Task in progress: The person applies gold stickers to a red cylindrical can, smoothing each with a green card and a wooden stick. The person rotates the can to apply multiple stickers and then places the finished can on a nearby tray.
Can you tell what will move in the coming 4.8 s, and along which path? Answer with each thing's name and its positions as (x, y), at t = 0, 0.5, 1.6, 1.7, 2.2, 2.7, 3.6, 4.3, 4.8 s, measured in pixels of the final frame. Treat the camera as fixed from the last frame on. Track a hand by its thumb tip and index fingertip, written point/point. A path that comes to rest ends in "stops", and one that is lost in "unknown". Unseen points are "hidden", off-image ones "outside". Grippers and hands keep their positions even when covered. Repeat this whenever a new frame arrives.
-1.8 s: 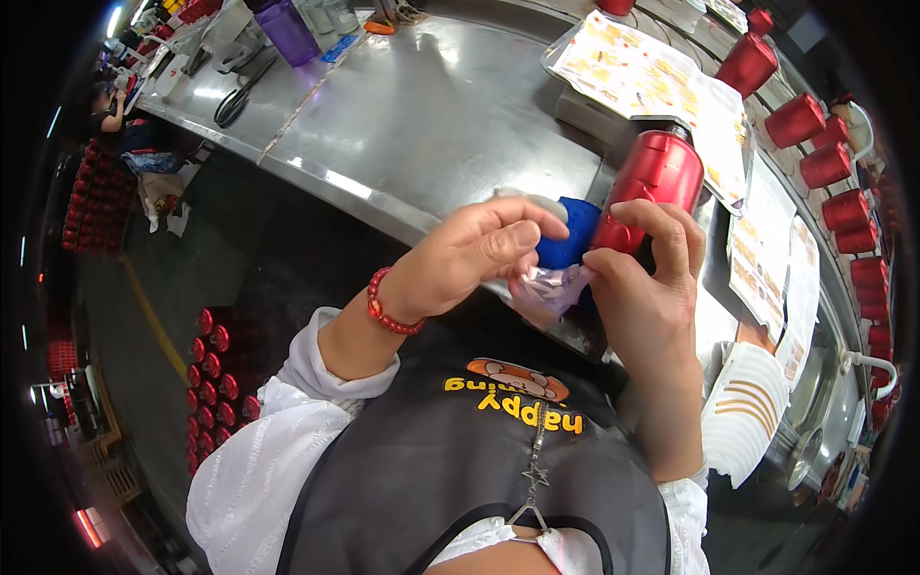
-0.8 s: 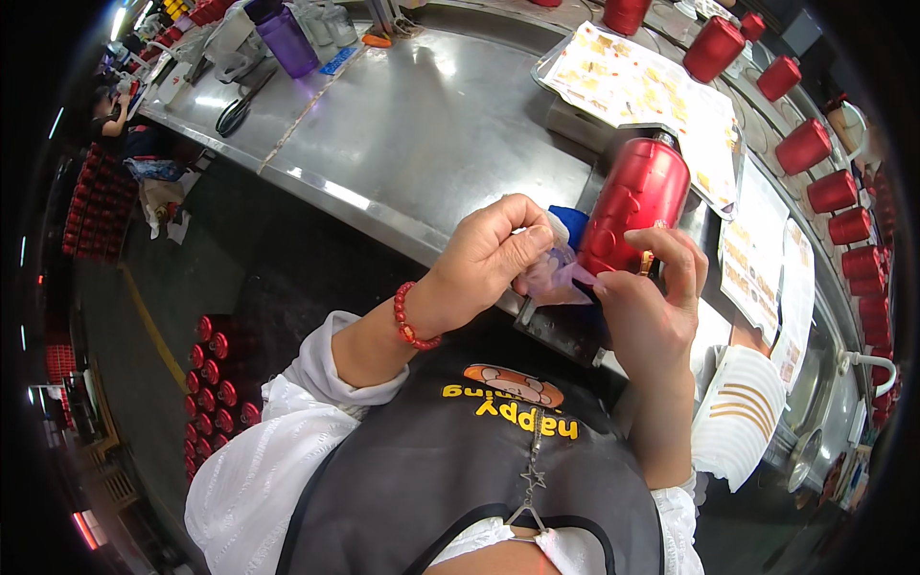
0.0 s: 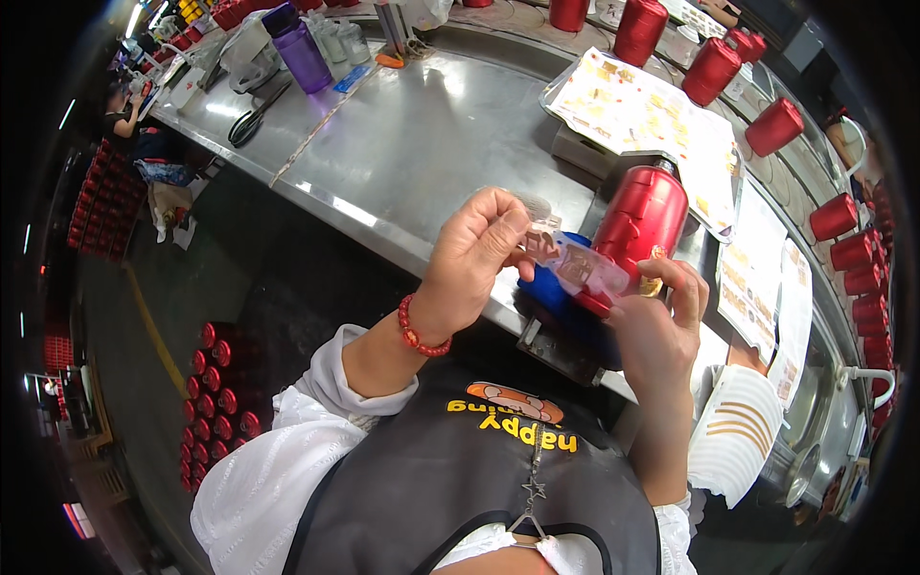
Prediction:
red bottle-shaped can: (637, 230) (637, 230) (637, 230) (637, 230) (637, 230) (637, 230) (637, 230) (628, 252) (626, 250)
gold Chinese character sticker: (572, 263) (559, 234) (573, 224) (595, 238) (681, 284) (726, 304) (723, 280) (724, 254) (724, 236)
left hand: (515, 212)/(526, 222) (483, 184)/(499, 197) (550, 171)/(564, 192) (575, 182)/(589, 206) (658, 219)/(664, 239) (723, 301)/(721, 286) (728, 271)/(756, 253) (594, 338)/(599, 229) (593, 330)/(605, 228)
right hand: (617, 311)/(625, 306) (635, 310)/(642, 312) (731, 353)/(735, 342) (760, 349)/(765, 345) (698, 307)/(707, 297) (755, 301)/(767, 304) (753, 276)/(734, 268) (766, 243)/(770, 246) (751, 232)/(756, 242)

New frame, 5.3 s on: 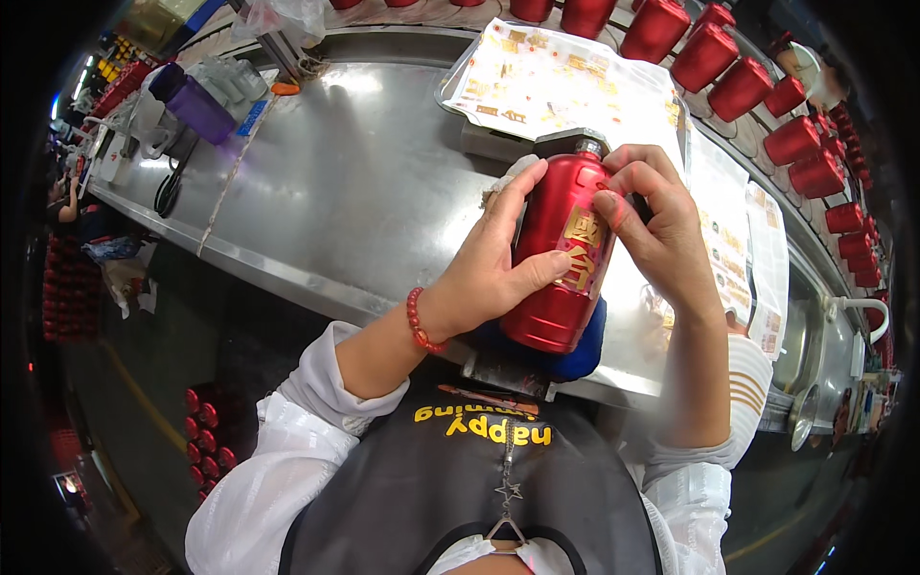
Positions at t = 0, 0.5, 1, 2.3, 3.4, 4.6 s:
left hand: (562, 255)/(538, 165) (558, 253)/(534, 175) (568, 257)/(538, 174) (563, 245)/(533, 167) (578, 191)/(563, 158) (579, 243)/(547, 154)
right hand: (596, 198)/(611, 199) (593, 189)/(613, 194) (594, 186)/(613, 191) (591, 262)/(621, 201) stops

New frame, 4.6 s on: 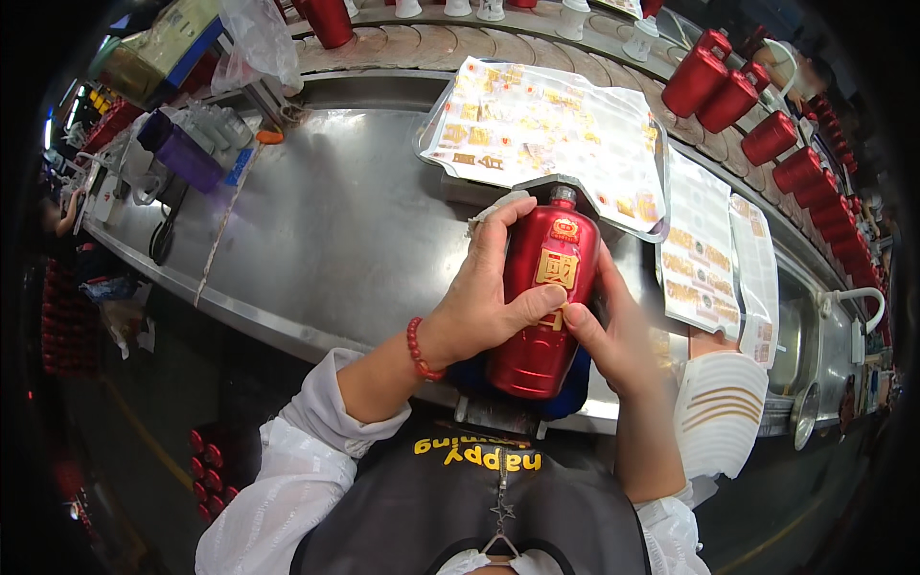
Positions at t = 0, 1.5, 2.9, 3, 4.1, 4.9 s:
left hand: (558, 291)/(524, 202) (554, 225)/(546, 199) (537, 302)/(511, 215) (538, 305)/(511, 216) (545, 352)/(554, 251) (547, 295)/(577, 250)
right hand: (565, 307)/(595, 240) (574, 301)/(594, 242) (585, 288)/(591, 236) (582, 295)/(590, 239) (570, 322)/(597, 245) (631, 218)/(640, 205)

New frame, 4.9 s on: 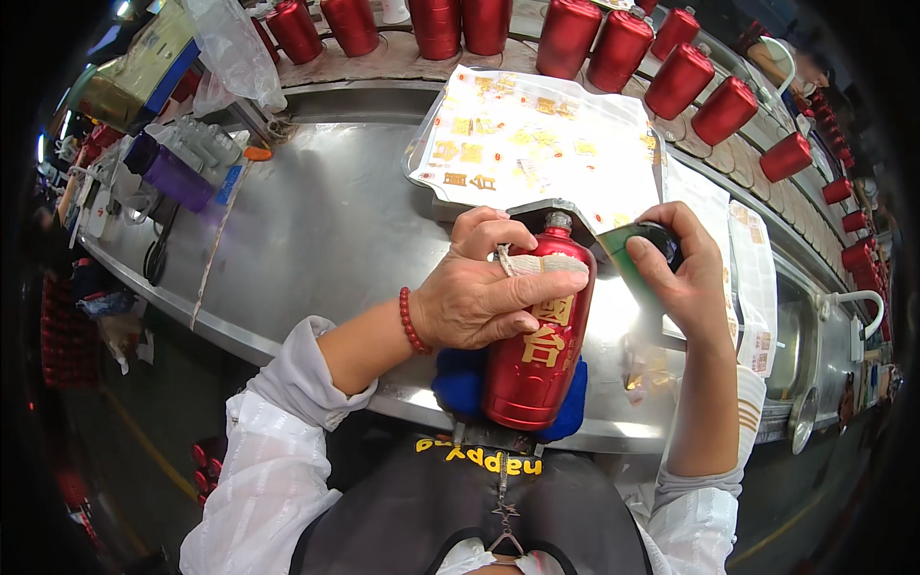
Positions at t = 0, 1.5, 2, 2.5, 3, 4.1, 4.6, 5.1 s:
gold Chinese character sticker: (549, 325) (551, 320) (553, 321) (553, 299) (555, 311) (549, 314) (555, 337) (542, 312)
green smoothing card: (637, 252) (631, 271) (630, 271) (504, 373) (630, 383) (593, 349) (594, 349) (553, 400)
left hand: (542, 329)/(574, 280) (562, 245)/(565, 217) (560, 244)/(569, 216) (495, 287)/(490, 221) (542, 396)/(581, 334) (545, 271)/(531, 224) (556, 349)/(589, 302) (519, 403)/(500, 318)
right hand: (630, 243)/(640, 227) (628, 267)/(636, 253) (619, 264)/(631, 250) (539, 391)/(520, 381) (627, 369)/(632, 358) (603, 325)/(604, 317) (602, 324)/(602, 317) (559, 396)/(564, 383)

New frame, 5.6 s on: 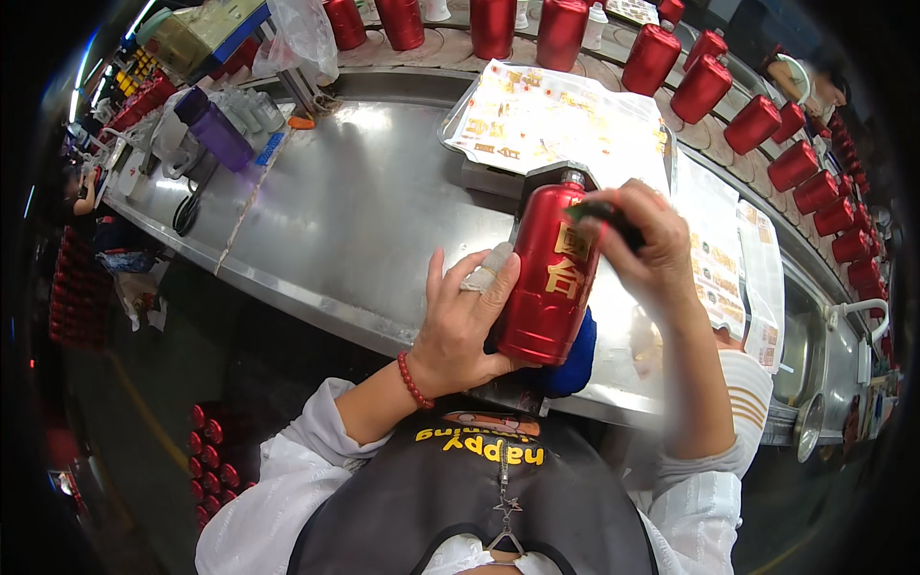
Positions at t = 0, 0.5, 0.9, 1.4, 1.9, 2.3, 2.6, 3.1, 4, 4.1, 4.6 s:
gold Chinese character sticker: (568, 259) (567, 257) (570, 252) (555, 254) (567, 248) (569, 278) (569, 278) (569, 278) (560, 257) stops
gold band sticker with green emblem: hidden hidden hidden hidden hidden (696, 200) (636, 284) (553, 317) stops
green smoothing card: (604, 220) (545, 383) hidden hidden hidden hidden hidden hidden hidden hidden hidden
left hand: (534, 357)/(514, 255) (525, 378)/(544, 282) (526, 328)/(555, 273) (506, 336)/(532, 288) (519, 326)/(540, 269) (644, 237)/(661, 146) (569, 291)/(567, 280) (519, 304)/(502, 310) (520, 292)/(499, 264) (521, 299)/(503, 250) (530, 331)/(509, 232)
right hand: (579, 252)/(582, 230) (567, 373)/(563, 355) (736, 286)/(728, 276) (720, 246)/(736, 260) (735, 241)/(744, 242) (723, 196)/(747, 195) (697, 288)/(722, 295) (612, 329)/(628, 341) (603, 319)/(618, 282) (587, 319)/(609, 272) (554, 332)/(591, 266)

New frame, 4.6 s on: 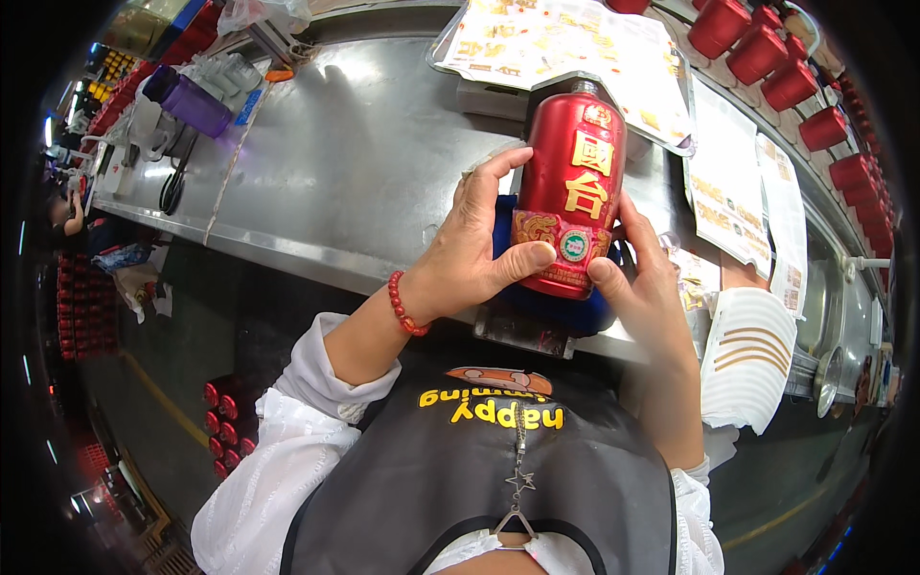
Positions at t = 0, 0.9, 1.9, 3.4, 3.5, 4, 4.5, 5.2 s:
gold Chinese character sticker: (589, 170) (590, 170) (589, 173) (602, 172) (603, 174) (612, 177) (609, 168) (581, 169)
gold band sticker with green emblem: (572, 246) (567, 244) (569, 245) (574, 242) (564, 238) (573, 237) (580, 227) (566, 240)
left hand: (554, 263)/(522, 152) (550, 268)/(519, 153) (551, 265)/(521, 154) (541, 293)/(529, 226) (534, 288)/(505, 215) (555, 287)/(535, 208) (573, 319)/(572, 242) (560, 292)/(533, 180)
right hand: (581, 264)/(617, 191) (579, 276)/(617, 190) (576, 279)/(618, 189) (623, 260)/(624, 252) (623, 261)/(624, 253) (630, 264)/(627, 250) (630, 262)/(630, 249) (619, 277)/(615, 228)

